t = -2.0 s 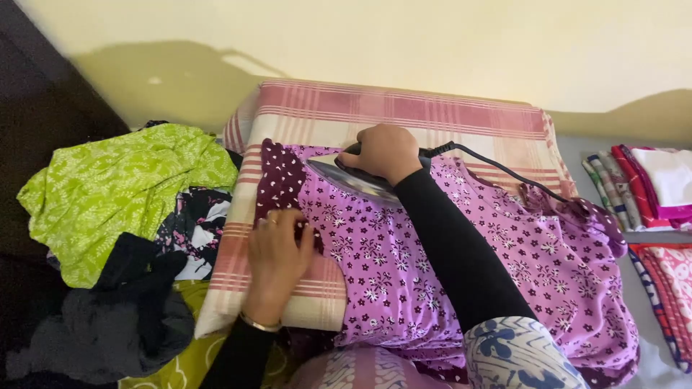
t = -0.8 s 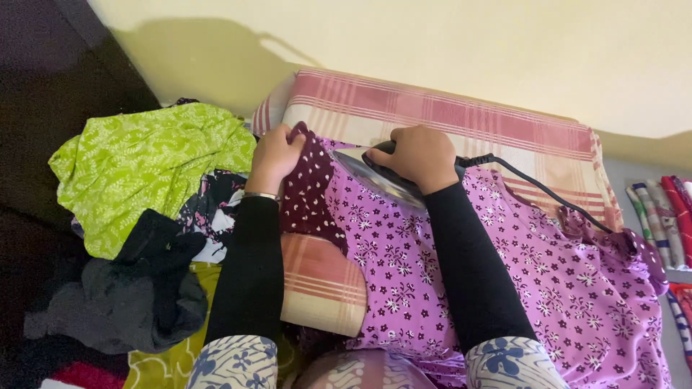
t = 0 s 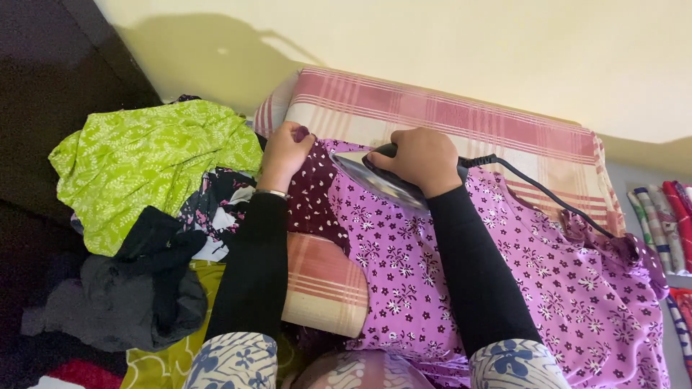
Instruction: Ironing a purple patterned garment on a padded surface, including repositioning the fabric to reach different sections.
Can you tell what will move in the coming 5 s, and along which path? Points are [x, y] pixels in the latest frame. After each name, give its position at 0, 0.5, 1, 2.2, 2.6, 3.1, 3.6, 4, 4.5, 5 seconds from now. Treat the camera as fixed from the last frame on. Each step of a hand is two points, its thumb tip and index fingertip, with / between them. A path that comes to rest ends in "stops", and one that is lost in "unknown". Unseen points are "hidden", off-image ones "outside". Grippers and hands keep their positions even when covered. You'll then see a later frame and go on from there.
black and silver corded iron: [395, 177] [384, 173] [380, 168] [396, 166] stops
purple floral garment: [481, 261] [476, 263] [481, 261] [446, 274] [453, 277] [462, 276] [440, 272] [439, 271] [448, 278] [444, 272]
left hand: [314, 139]/[305, 133] [298, 128]/[298, 135] [296, 129]/[295, 137] [289, 136]/[282, 149] [298, 164]/[284, 169] [298, 163]/[285, 169] [301, 166]/[292, 164] stops
right hand: [373, 158]/[400, 153] [365, 150]/[392, 148] [357, 144]/[386, 141] [478, 188]/[500, 159] [631, 268]/[639, 272] [672, 321]/[683, 344] [668, 329]/outside outside outside [578, 384]/[560, 369]

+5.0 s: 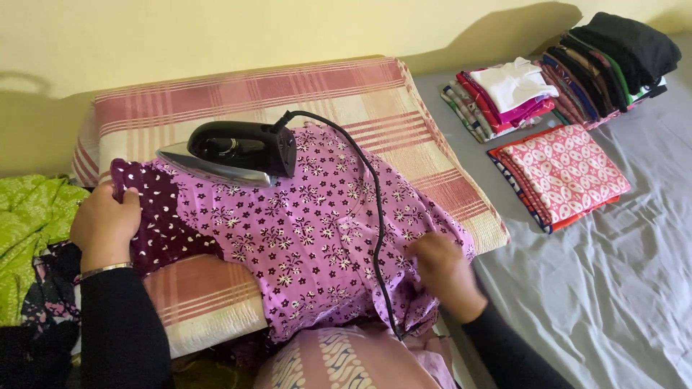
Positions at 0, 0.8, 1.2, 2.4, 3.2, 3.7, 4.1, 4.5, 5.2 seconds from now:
black and silver corded iron: [235, 152] [235, 152] [235, 152] [235, 152] [279, 172] [268, 176] [222, 178] [200, 174] [203, 170]
purple floral garment: [308, 227] [310, 227] [320, 230] [343, 224] [331, 218] [330, 217] [330, 210] stops
left hand: [130, 194]/[120, 201] [130, 189]/[117, 196] [127, 189]/[115, 197] [115, 181]/[105, 189] [127, 174]/[111, 175] [116, 175]/[123, 187] [112, 178]/[116, 183] [111, 185]/[110, 177] [112, 187]/[96, 193]
right hand: [425, 256]/[410, 253] [372, 304]/[380, 290] [513, 203]/[516, 200] [235, 122]/[238, 108] [239, 164]/[262, 153] [229, 168]/[256, 159] [179, 167]/[208, 155] [151, 159]/[184, 146] [158, 160]/[192, 142]

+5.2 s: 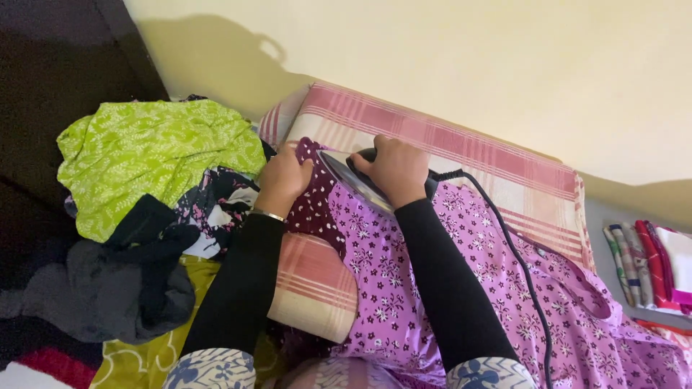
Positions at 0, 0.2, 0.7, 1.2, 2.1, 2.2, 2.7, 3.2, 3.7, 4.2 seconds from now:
black and silver corded iron: [372, 179] [371, 180] [369, 198] [372, 218] [373, 254] [372, 254] [374, 250] [449, 221] [447, 233] [451, 288]
purple floral garment: [465, 279] [465, 282] [462, 288] [465, 297] [465, 307] [466, 308] [463, 315] [461, 313] [459, 314] [462, 327]
left hand: [311, 160]/[295, 157] [309, 169]/[290, 168] [294, 192]/[283, 189] [291, 196]/[281, 197] [292, 205]/[284, 201] [292, 205]/[285, 201] [289, 205]/[280, 202] stops
right hand: [354, 158]/[383, 156] [354, 160]/[380, 158] [355, 177]/[378, 175] [358, 204]/[377, 192] [358, 249]/[378, 235] [358, 249]/[377, 236] [359, 237]/[382, 224] [434, 202]/[469, 201] [444, 201]/[460, 215] [449, 261]/[465, 274]

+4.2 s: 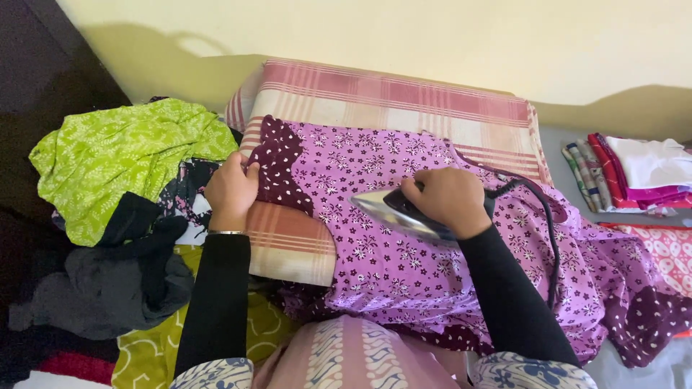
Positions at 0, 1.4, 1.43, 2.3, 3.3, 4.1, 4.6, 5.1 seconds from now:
black and silver corded iron: [417, 212] [397, 173] [397, 172] [386, 148] [373, 217] [352, 174] [341, 154] [333, 141]
purple floral garment: [435, 246] [443, 242] [442, 241] [438, 232] [447, 235] [433, 224] [429, 221] [427, 216]
left hand: [256, 166]/[247, 166] [278, 123]/[250, 124] [278, 123]/[251, 125] [268, 115]/[263, 123] [263, 114]/[262, 119] [261, 110]/[260, 115] [264, 111]/[261, 115] [266, 114]/[263, 115]
right hand: [405, 181]/[424, 192] [387, 142]/[405, 152] [387, 140]/[405, 150] [378, 114]/[395, 127] [361, 189]/[384, 203] [339, 137]/[358, 152] [332, 122]/[349, 134] [322, 109]/[340, 120]

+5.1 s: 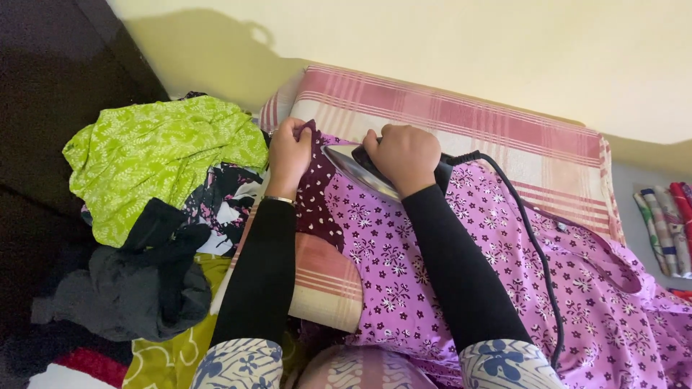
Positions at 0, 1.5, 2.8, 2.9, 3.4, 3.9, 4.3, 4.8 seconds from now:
black and silver corded iron: [379, 170] [379, 165] [379, 168] [379, 172] [381, 189] [383, 214] [381, 233] [364, 240]
purple floral garment: [478, 265] [481, 263] [481, 266] [481, 267] [484, 277] [486, 283] stops
left hand: [311, 132]/[307, 131] [303, 146]/[294, 151] [298, 147]/[293, 145] [300, 146]/[293, 148] [303, 155]/[296, 164] [302, 188]/[286, 196] [290, 207]/[276, 213] [276, 202]/[265, 207]
right hand: [372, 134]/[390, 146] [366, 129]/[390, 140] [364, 130]/[389, 145] [365, 133]/[388, 147] [368, 150]/[389, 165] [367, 176]/[389, 185] [365, 197]/[386, 206] [344, 227]/[371, 214]

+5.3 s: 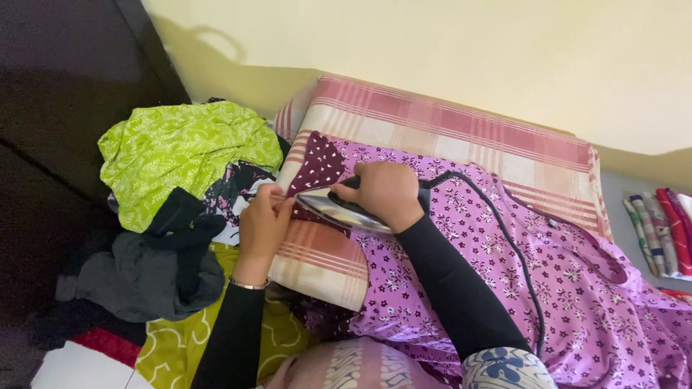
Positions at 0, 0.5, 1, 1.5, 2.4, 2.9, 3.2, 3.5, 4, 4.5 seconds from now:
black and silver corded iron: [359, 205] [362, 177] [344, 154] [333, 179] [325, 146] [328, 169] [324, 192] [321, 199] [310, 193] [311, 204]
purple floral garment: [478, 263] [473, 260] [470, 254] [469, 257] [464, 249] [467, 254] [465, 261] stops
left hand: [291, 201]/[279, 194] [294, 205]/[297, 198] [291, 208]/[296, 199] [290, 210]/[291, 205] [291, 208]/[292, 204] [285, 210]/[293, 208] [276, 206]/[281, 205] [269, 206]/[280, 204] [277, 212]/[289, 209] [279, 215]/[293, 212]
right hand: [338, 189]/[364, 183] [341, 150]/[370, 152] [324, 124]/[354, 133] [312, 151]/[343, 155] [305, 120]/[333, 126] [305, 145]/[332, 145] [304, 172]/[325, 165] [299, 184]/[321, 175] [289, 182]/[306, 170] [289, 192]/[309, 179]

